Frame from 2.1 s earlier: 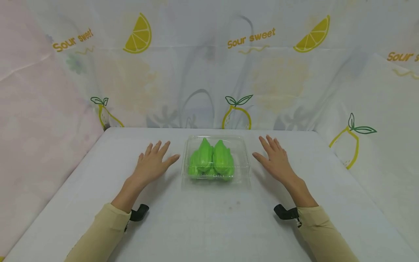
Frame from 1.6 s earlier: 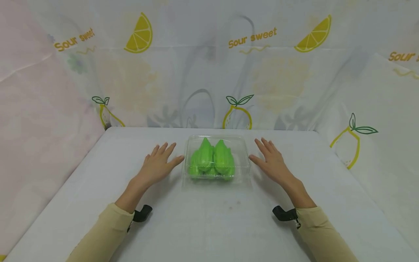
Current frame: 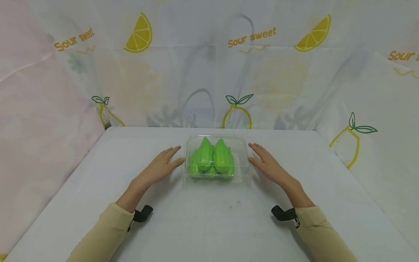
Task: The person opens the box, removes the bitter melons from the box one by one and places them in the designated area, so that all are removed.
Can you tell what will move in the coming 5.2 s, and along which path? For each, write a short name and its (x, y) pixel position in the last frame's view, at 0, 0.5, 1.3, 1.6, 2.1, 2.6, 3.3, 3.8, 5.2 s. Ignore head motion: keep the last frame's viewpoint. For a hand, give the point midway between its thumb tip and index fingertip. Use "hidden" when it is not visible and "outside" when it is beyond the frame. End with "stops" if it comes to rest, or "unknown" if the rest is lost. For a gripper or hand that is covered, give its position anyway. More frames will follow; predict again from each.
left hand: (178, 152) (180, 154) (181, 154) (181, 155) (181, 156) (181, 156) (180, 159) (180, 162) (181, 165)
right hand: (246, 151) (246, 153) (245, 154) (245, 155) (245, 156) (244, 157) (245, 163) (244, 165) (244, 167)

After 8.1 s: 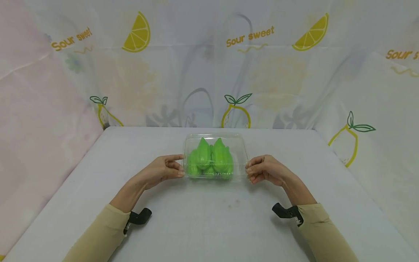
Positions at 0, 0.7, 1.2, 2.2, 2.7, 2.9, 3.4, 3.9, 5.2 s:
right hand: (243, 172) (243, 171) (243, 171) (246, 171) (246, 171) (246, 171) (246, 159) (247, 159) (248, 151)

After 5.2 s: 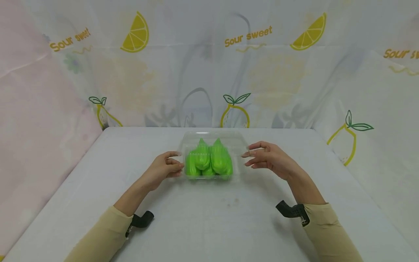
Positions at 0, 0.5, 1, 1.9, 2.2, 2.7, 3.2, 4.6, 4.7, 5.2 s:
right hand: (247, 151) (248, 143) (246, 140) (246, 135) (247, 135) (245, 133) (244, 132) (242, 135) stops

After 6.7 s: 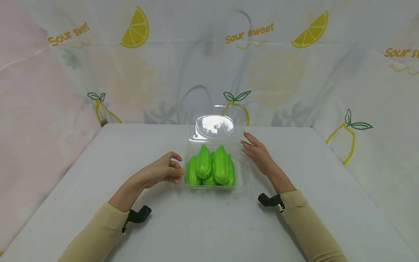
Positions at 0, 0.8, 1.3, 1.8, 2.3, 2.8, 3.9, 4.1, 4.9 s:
right hand: (241, 138) (239, 141) (239, 142) (238, 143) (239, 141) (244, 134) (226, 145) (224, 148) (215, 160)

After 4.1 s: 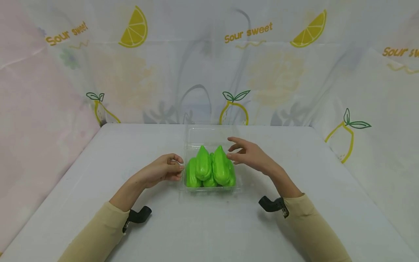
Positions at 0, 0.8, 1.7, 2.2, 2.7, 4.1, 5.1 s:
green bitter melon: (221, 164) (221, 164) (221, 166) (221, 165) (222, 165) (230, 144) (248, 134)
right hand: (223, 147) (214, 159) (214, 169) (217, 171) (219, 170) (227, 150) (244, 139)

